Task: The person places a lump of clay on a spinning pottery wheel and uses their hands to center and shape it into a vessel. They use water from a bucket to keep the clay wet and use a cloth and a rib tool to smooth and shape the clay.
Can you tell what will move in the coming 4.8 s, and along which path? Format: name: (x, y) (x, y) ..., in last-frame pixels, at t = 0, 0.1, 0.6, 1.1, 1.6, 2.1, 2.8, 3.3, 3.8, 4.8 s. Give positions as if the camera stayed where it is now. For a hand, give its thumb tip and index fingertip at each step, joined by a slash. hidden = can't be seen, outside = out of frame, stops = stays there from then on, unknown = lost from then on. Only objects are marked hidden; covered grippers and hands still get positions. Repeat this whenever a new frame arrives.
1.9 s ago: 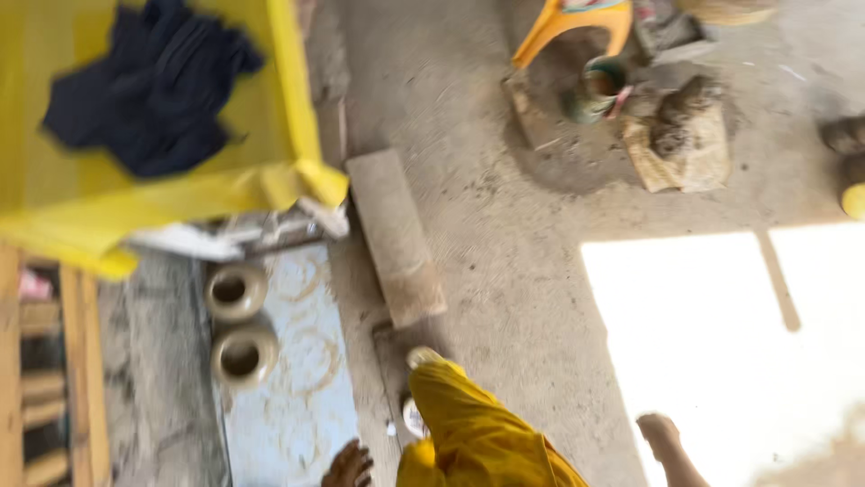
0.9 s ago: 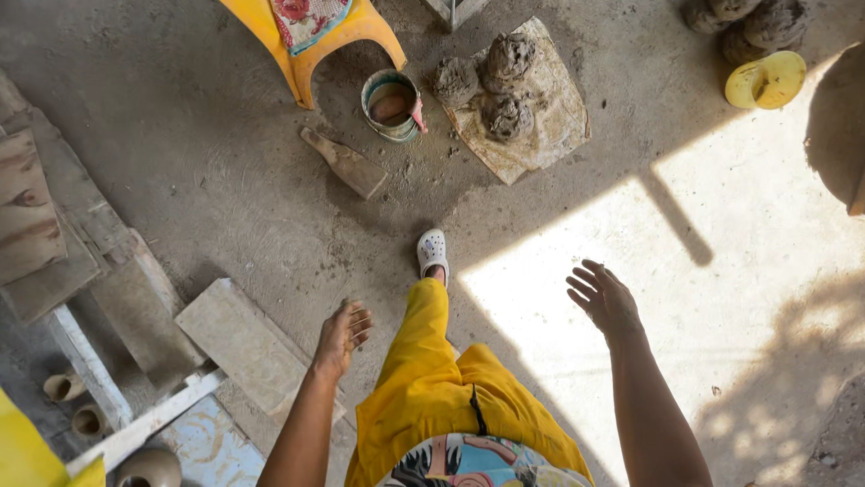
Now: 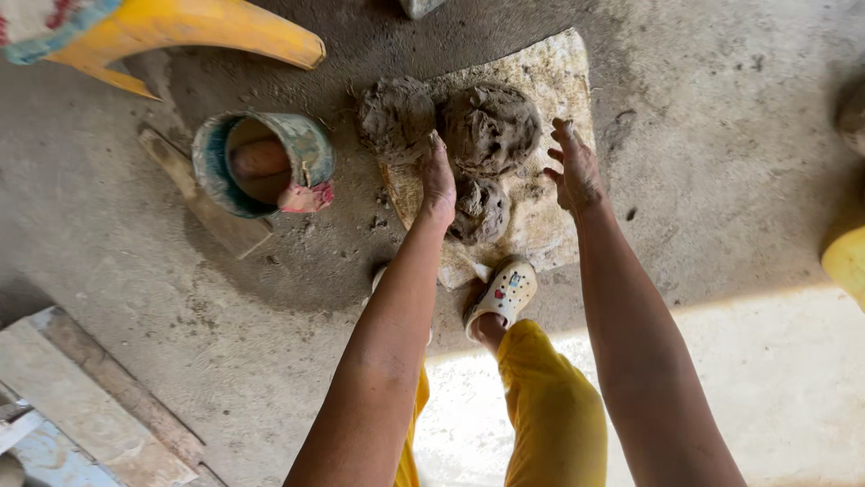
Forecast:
large lump of brown clay: (489, 127) (489, 127) (492, 137) (499, 477) hidden hidden hidden hidden hidden hidden
left hand: (437, 138)/(433, 138) (443, 144)/(441, 144) (440, 148)/(455, 145) (358, 296)/(423, 225) outside/(227, 444) outside outside unknown
right hand: (561, 127)/(557, 127) (553, 121)/(549, 119) (509, 143)/(521, 123) (653, 360)/(689, 250) outside unknown

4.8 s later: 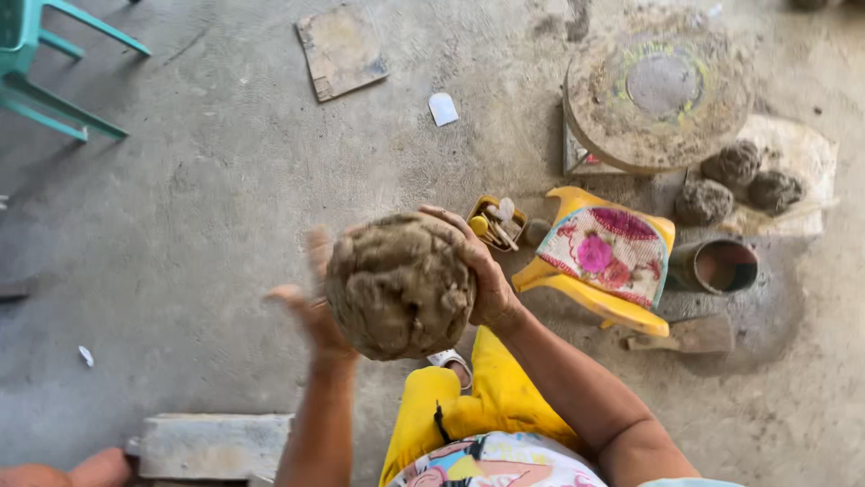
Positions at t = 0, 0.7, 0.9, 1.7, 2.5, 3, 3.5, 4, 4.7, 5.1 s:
large lump of brown clay: (400, 285) (461, 109) (502, 70) outside (600, 77) (600, 126) (602, 118) (607, 114) (602, 101) (602, 101)
round pottery wheel: (660, 89) (660, 89) (660, 89) (660, 89) (660, 89) (660, 89) (660, 89) (660, 89) (574, 138) (578, 124)
left hand: (287, 304)/(349, 241) (423, 49)/(460, 72) (473, 18)/(502, 41) outside (579, 50)/(589, 63) (579, 114)/(582, 117) (578, 93)/(570, 85) (594, 99)/(590, 102) (514, 128)/(484, 119) (522, 129)/(491, 120)
right hand: (466, 246)/(428, 212) (518, 91)/(511, 92) (551, 63)/(548, 66) outside (641, 67)/(624, 73) (632, 115)/(623, 117) (648, 119)/(649, 118) (631, 115)/(621, 115) (719, 152)/(723, 148) (700, 138)/(699, 136)

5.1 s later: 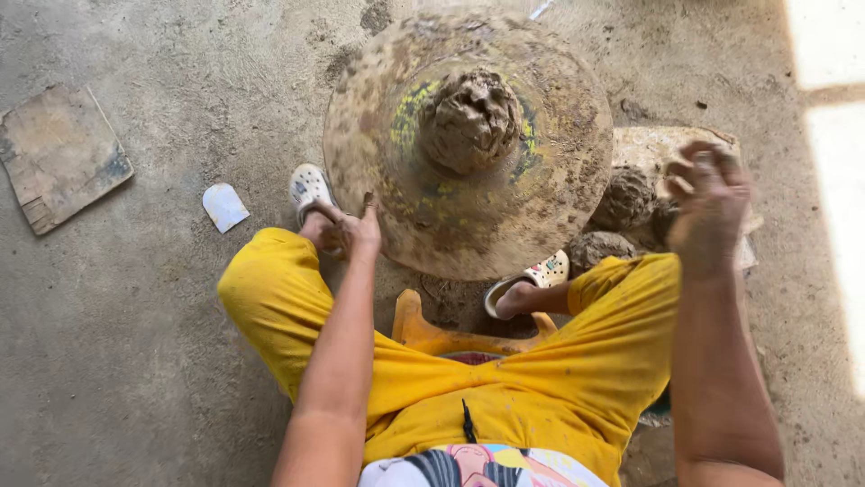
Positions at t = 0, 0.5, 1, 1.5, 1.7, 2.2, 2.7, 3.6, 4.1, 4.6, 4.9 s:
large lump of brown clay: (469, 122) (479, 139) (483, 144) (468, 136) (477, 139) (477, 139) (476, 144) (473, 149) (466, 134) (474, 153) (473, 158)
round pottery wheel: (468, 143) (474, 150) (485, 169) (483, 160) (480, 169) (478, 153) (482, 171) (470, 138) stops
left hand: (375, 192)/(317, 197) (473, 125)/(469, 99) (351, 173)/(309, 160) (417, 266)/(420, 287) (420, 269)/(415, 282) (438, 283)/(433, 299) (449, 307)/(447, 319) (517, 344)/(518, 339) (521, 345)/(520, 335) (526, 354)/(527, 341) (527, 358)/(529, 346)
right hand: (695, 155)/(692, 151) (516, 126)/(516, 105) (533, 104)/(539, 72) (508, 76)/(501, 30) (489, 28)/outside (482, 37)/outside (474, 77)/(470, 39) (458, 72)/(466, 22) (461, 80)/(461, 38) (460, 86)/(454, 37) (461, 100)/(464, 59)

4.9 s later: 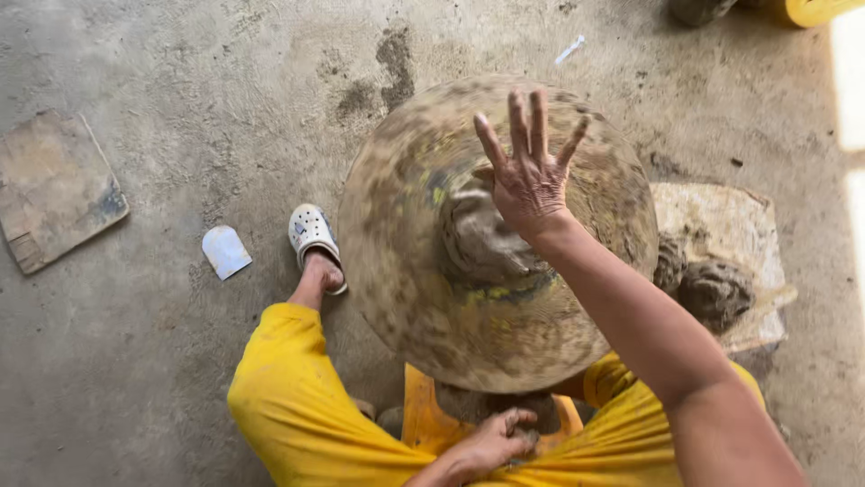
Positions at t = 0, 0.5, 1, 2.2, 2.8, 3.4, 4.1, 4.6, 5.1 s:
large lump of brown clay: (492, 230) (502, 224) (504, 223) (504, 207) stops
left hand: (531, 444)/(532, 425) (527, 448)/(529, 429) (395, 279)/(361, 253) (380, 248)/(346, 251) (374, 260)/(351, 262) (396, 288)/(372, 297) (429, 325)/(408, 328) (417, 334)/(398, 337) (380, 294)/(373, 297)
right hand: (485, 166)/(492, 122) (491, 168)/(506, 124) (516, 168)/(559, 128) (512, 200)/(538, 159) (509, 207)/(551, 150) (524, 187)/(542, 142) (516, 190)/(533, 135) (504, 187)/(524, 163) (498, 209)/(532, 143)

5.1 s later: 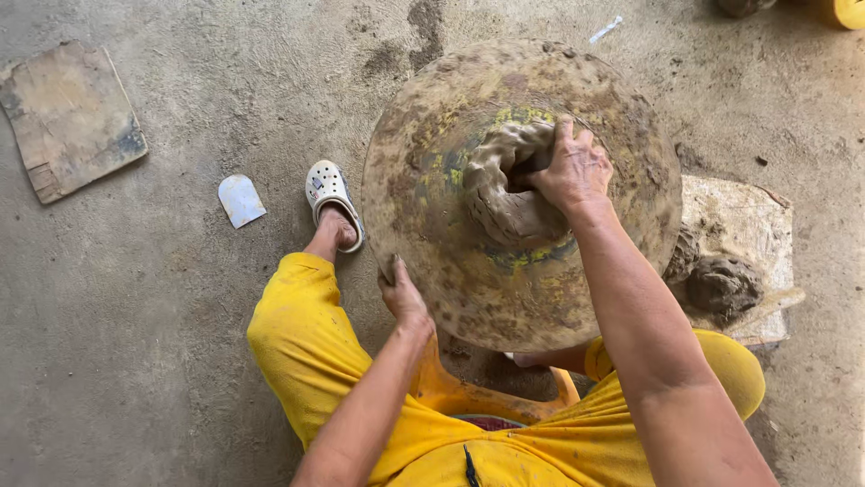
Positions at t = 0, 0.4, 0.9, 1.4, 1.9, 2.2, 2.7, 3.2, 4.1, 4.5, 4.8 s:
large lump of brown clay: (520, 181) (520, 180) (519, 186) (518, 183) (516, 189) (513, 185) (515, 193) (515, 195) (518, 199) (518, 201) (522, 207)
left hand: (395, 260)/(387, 263) (447, 313)/(431, 308) (432, 306)/(418, 307) (398, 279)/(387, 279) (446, 317)/(430, 318) (399, 278)/(388, 277) (411, 293)/(392, 294) (406, 295)/(396, 293) (444, 331)/(431, 325) (410, 307)/(398, 308) (486, 350)/(483, 364)
right hand: (520, 181)/(561, 115) (541, 154)/(545, 125) (528, 170)/(547, 127) (517, 186)/(563, 101) (525, 168)/(527, 117) (509, 190)/(536, 109) (512, 186)/(516, 114) (518, 172)/(524, 127) (521, 177)/(516, 135) (517, 193)/(539, 117) (532, 201)/(518, 123)

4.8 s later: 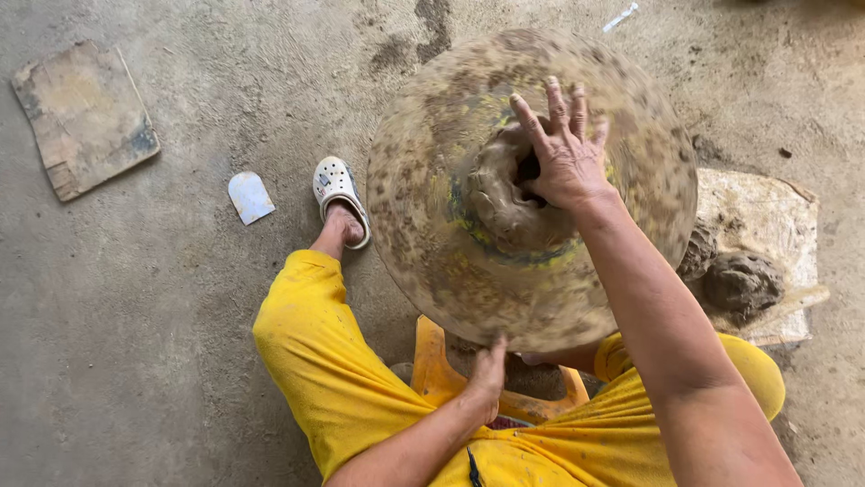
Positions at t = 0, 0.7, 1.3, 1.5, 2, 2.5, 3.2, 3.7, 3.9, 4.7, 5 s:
large lump of brown clay: (524, 187) (522, 171) (520, 177) (520, 174) (526, 160) (524, 167) (520, 158) stops
round pottery wheel: (531, 191) (528, 186) (525, 189) (525, 189) (523, 171) (519, 180) (516, 175) (516, 171) (516, 164) (509, 171) (513, 173)
left hand: (490, 331)/(489, 346) (397, 231)/(355, 232) (534, 373)/(529, 355) (540, 383)/(529, 362) (384, 192)/(333, 183) (529, 367)/(524, 358) (365, 203)/(332, 190) (396, 243)/(349, 244) (396, 254)/(363, 256) (369, 217)/(328, 222) (431, 279)/(379, 276)
right hand: (535, 181)/(520, 100) (552, 165)/(547, 83) (563, 145)/(558, 66) (555, 159)/(554, 81) (587, 201)/(581, 185) (571, 214)/(575, 188) (560, 216)/(572, 197) (558, 216)/(570, 198) stops

